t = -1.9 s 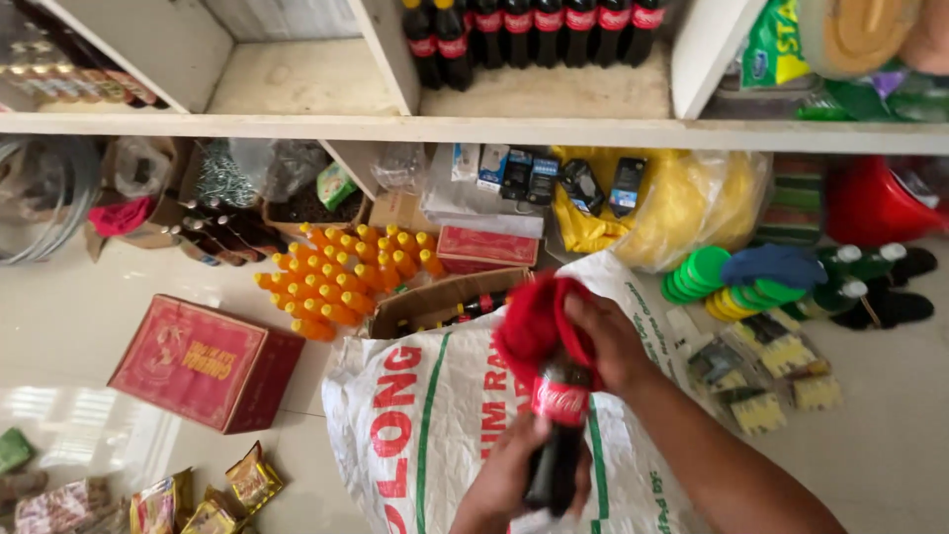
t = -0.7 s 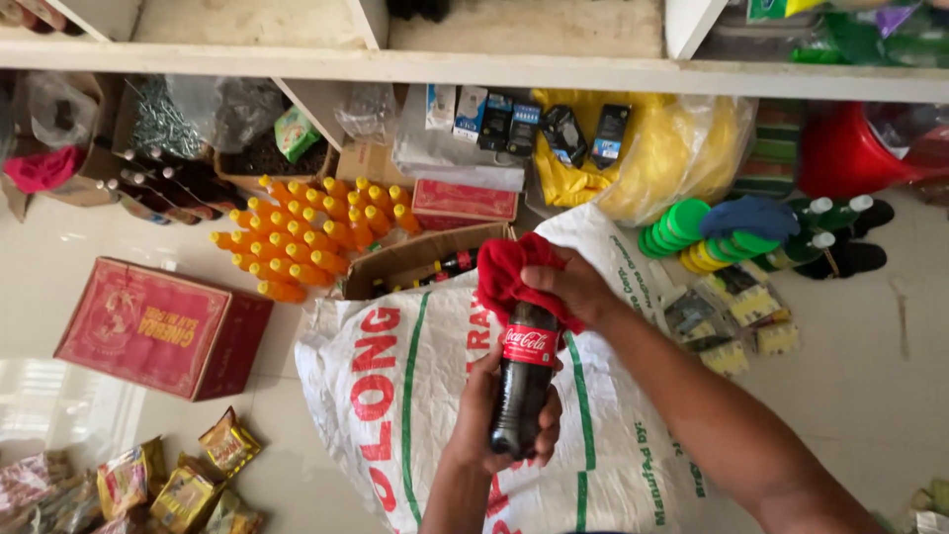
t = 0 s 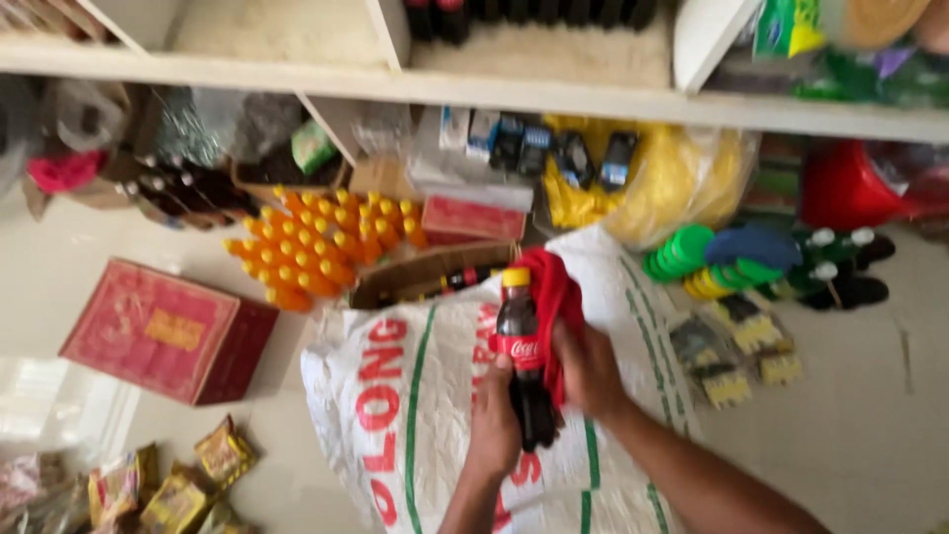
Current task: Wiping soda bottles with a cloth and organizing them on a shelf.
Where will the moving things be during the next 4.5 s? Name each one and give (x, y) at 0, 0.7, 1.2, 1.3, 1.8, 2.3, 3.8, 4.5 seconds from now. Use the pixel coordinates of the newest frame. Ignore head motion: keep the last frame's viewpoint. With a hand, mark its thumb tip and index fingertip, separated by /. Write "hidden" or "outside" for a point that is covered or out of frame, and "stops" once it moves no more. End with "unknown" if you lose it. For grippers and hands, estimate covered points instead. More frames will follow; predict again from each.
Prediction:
small Coca-Cola bottle with yellow cap: (525, 360) (528, 391) (497, 354) (473, 346) (459, 318) (502, 367) (532, 369) (544, 357)
red cloth: (555, 309) (521, 322) (503, 297) (496, 321) (485, 326) (505, 328) (525, 301) (552, 336)
left hand: (494, 361)/(537, 386) (500, 369)/(556, 399) (467, 363)/(520, 368) (445, 362)/(486, 348) (458, 360)/(458, 315) (468, 370)/(514, 374) (495, 365)/(543, 378) (508, 375)/(558, 399)
right hand: (558, 330)/(540, 334) (527, 332)/(518, 316) (512, 304)/(490, 323) (507, 362)/(477, 343) (477, 390)/(470, 373) (531, 304)/(503, 311) (547, 291)/(528, 293) (567, 316)/(552, 304)

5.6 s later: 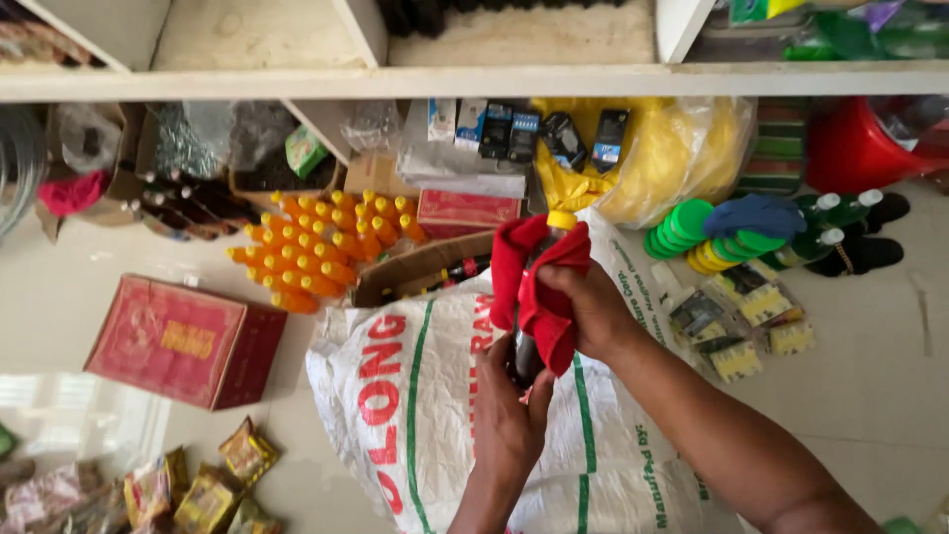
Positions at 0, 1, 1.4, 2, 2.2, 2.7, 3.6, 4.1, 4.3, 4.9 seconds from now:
small Coca-Cola bottle with yellow cap: (537, 309) (518, 333) (544, 338) (516, 297) (522, 295) (456, 302) (484, 312) (509, 174) (483, 97) (477, 22)
red cloth: (537, 285) (544, 364) (552, 341) (572, 269) (571, 254) (559, 318) (598, 413) hidden hidden hidden
left hand: (551, 374)/(509, 336) (482, 305)/(461, 265) (527, 323)/(526, 302) (463, 321)/(466, 323) (488, 331)/(481, 334) (384, 302)/(387, 305) (433, 287)/(437, 274) (484, 219)/(486, 194) (473, 143)/(466, 111) (470, 58)/(462, 47)
right hand: (551, 275)/(535, 250) (544, 348)/(522, 344) (534, 364)/(536, 322) (567, 249)/(574, 276) (541, 264)/(546, 255) (558, 285)/(549, 304) (541, 347)/(511, 295) (513, 224)/(505, 197) (487, 140)/(483, 105) (473, 57)/(491, 30)

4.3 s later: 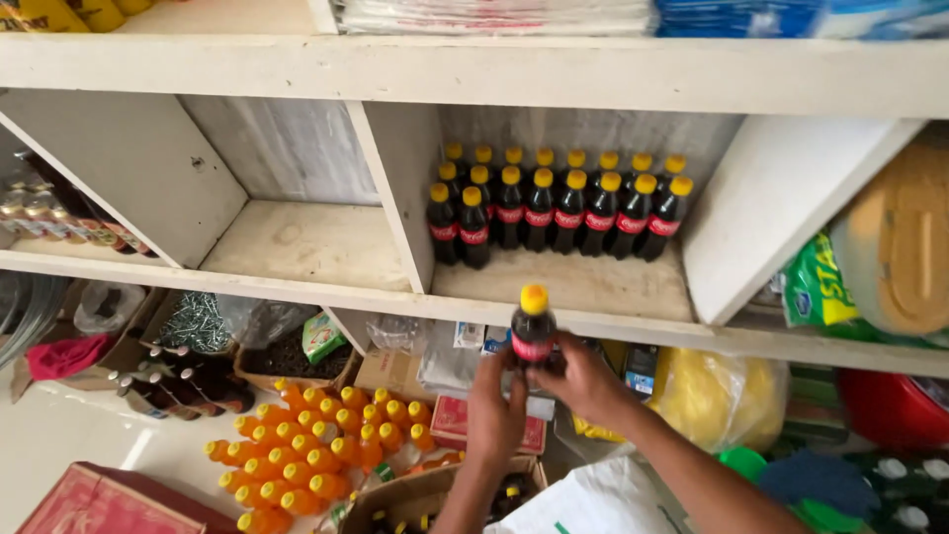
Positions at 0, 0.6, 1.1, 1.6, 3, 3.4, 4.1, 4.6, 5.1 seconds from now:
small Coca-Cola bottle with yellow cap: (531, 338) (514, 246) (511, 234) (509, 233) (505, 236) (505, 237) (511, 248) stops
left hand: (518, 381)/(513, 348) (508, 282)/(500, 270) (506, 276)/(498, 279) (502, 282)/(496, 280) (502, 286)/(494, 279) (502, 287)/(496, 280) (502, 284)/(496, 271) (441, 482)/(438, 489) (449, 495)/(448, 500)
right hand: (533, 380)/(530, 344) (513, 284)/(529, 262) (514, 275)/(528, 263) (514, 276)/(525, 271) (516, 285)/(521, 274) (516, 286)/(524, 272) (525, 270)/(532, 260) (495, 389)/(493, 387) outside

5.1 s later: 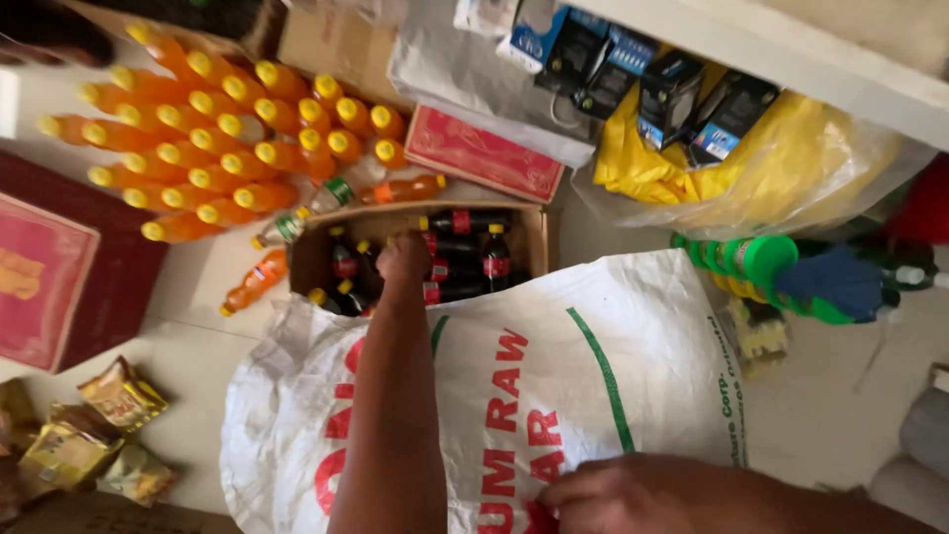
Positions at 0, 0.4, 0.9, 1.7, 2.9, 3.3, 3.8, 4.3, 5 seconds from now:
red cloth: (541, 519) (616, 455) (712, 455) outside outside outside outside outside outside
small Coca-Cola bottle with yellow cap: (497, 260) (506, 240) (479, 270) outside outside outside outside outside outside
left hand: (414, 247)/(412, 249) (523, 243)/(484, 237) (487, 267)/(458, 246) outside/(527, 470) (515, 456)/(557, 435) (550, 479)/(593, 460) outside outside outside
right hand: outside (648, 411)/(646, 440) (789, 422)/(770, 436) outside outside outside/(608, 505) (636, 517)/(633, 478) outside outside/(692, 533)

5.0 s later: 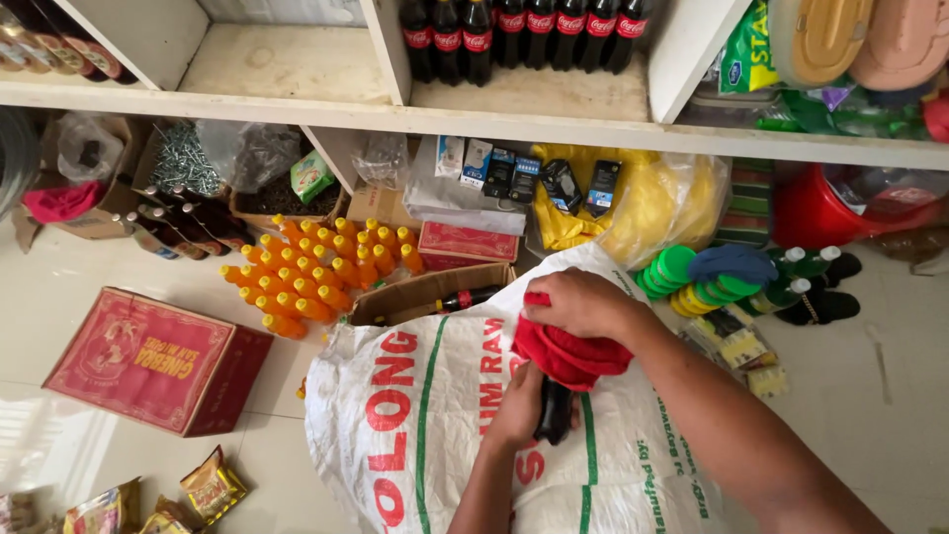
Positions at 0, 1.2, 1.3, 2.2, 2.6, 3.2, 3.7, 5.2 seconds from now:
red cloth: (568, 347) (538, 322) (534, 319) (596, 344) (584, 344) (567, 337) (541, 303) (592, 281)
small Coca-Cola bottle with yellow cap: (558, 378) (544, 359) (533, 363) (554, 356) (562, 382) (554, 367) (526, 353) (543, 375)
left hand: (541, 355)/(570, 380) (519, 343)/(548, 377) (496, 338)/(554, 378) (569, 365)/(540, 364) (546, 356)/(572, 380) (554, 358)/(556, 371) (501, 331)/(552, 355) (515, 355)/(561, 376)
right hand: (532, 315)/(546, 310) (541, 303)/(537, 298) (553, 307)/(546, 308) (559, 327)/(563, 311) (557, 323)/(550, 313) (551, 317)/(525, 291) (568, 303)/(559, 321) (624, 243)/(593, 238)

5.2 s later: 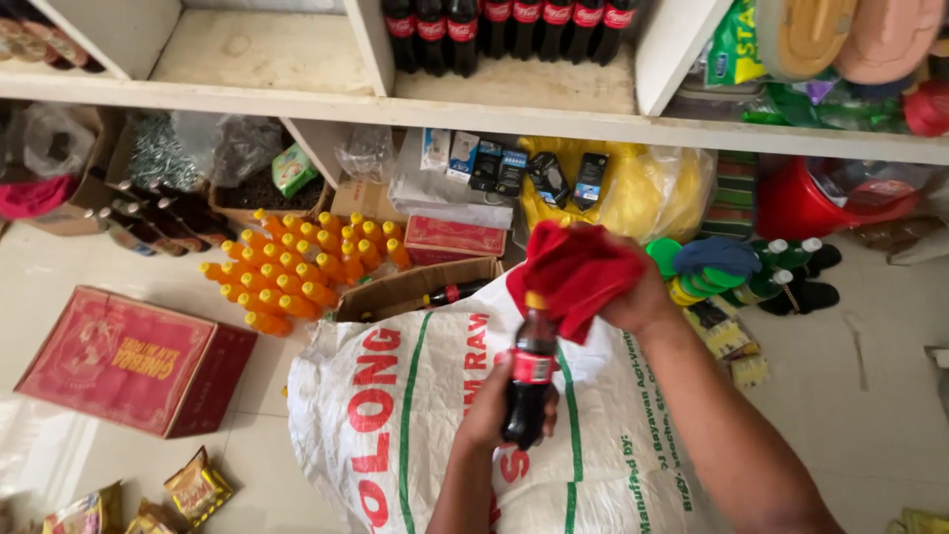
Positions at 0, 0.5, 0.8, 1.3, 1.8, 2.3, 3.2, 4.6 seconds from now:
red cloth: (575, 274) (577, 312) (564, 301) (566, 300) (567, 323) (533, 308) (533, 272) (619, 286)
small Coca-Cola bottle with yellow cap: (531, 371) (496, 348) (468, 345) (406, 353) (485, 326) (435, 312) (377, 305) (482, 334)
left hand: (502, 352)/(549, 370) (480, 343)/(504, 331) (452, 346)/(468, 315) (384, 350)/(414, 350) (481, 320)/(502, 338) (405, 300)/(448, 312) (361, 323)/(409, 298) (479, 346)/(493, 342)
right hand: (606, 235)/(574, 231) (618, 239)/(568, 247) (662, 235)/(602, 250) (595, 241)/(567, 239) (563, 258)/(557, 289) (596, 291)/(570, 286) (582, 212)/(556, 204) (723, 255)/(694, 266)

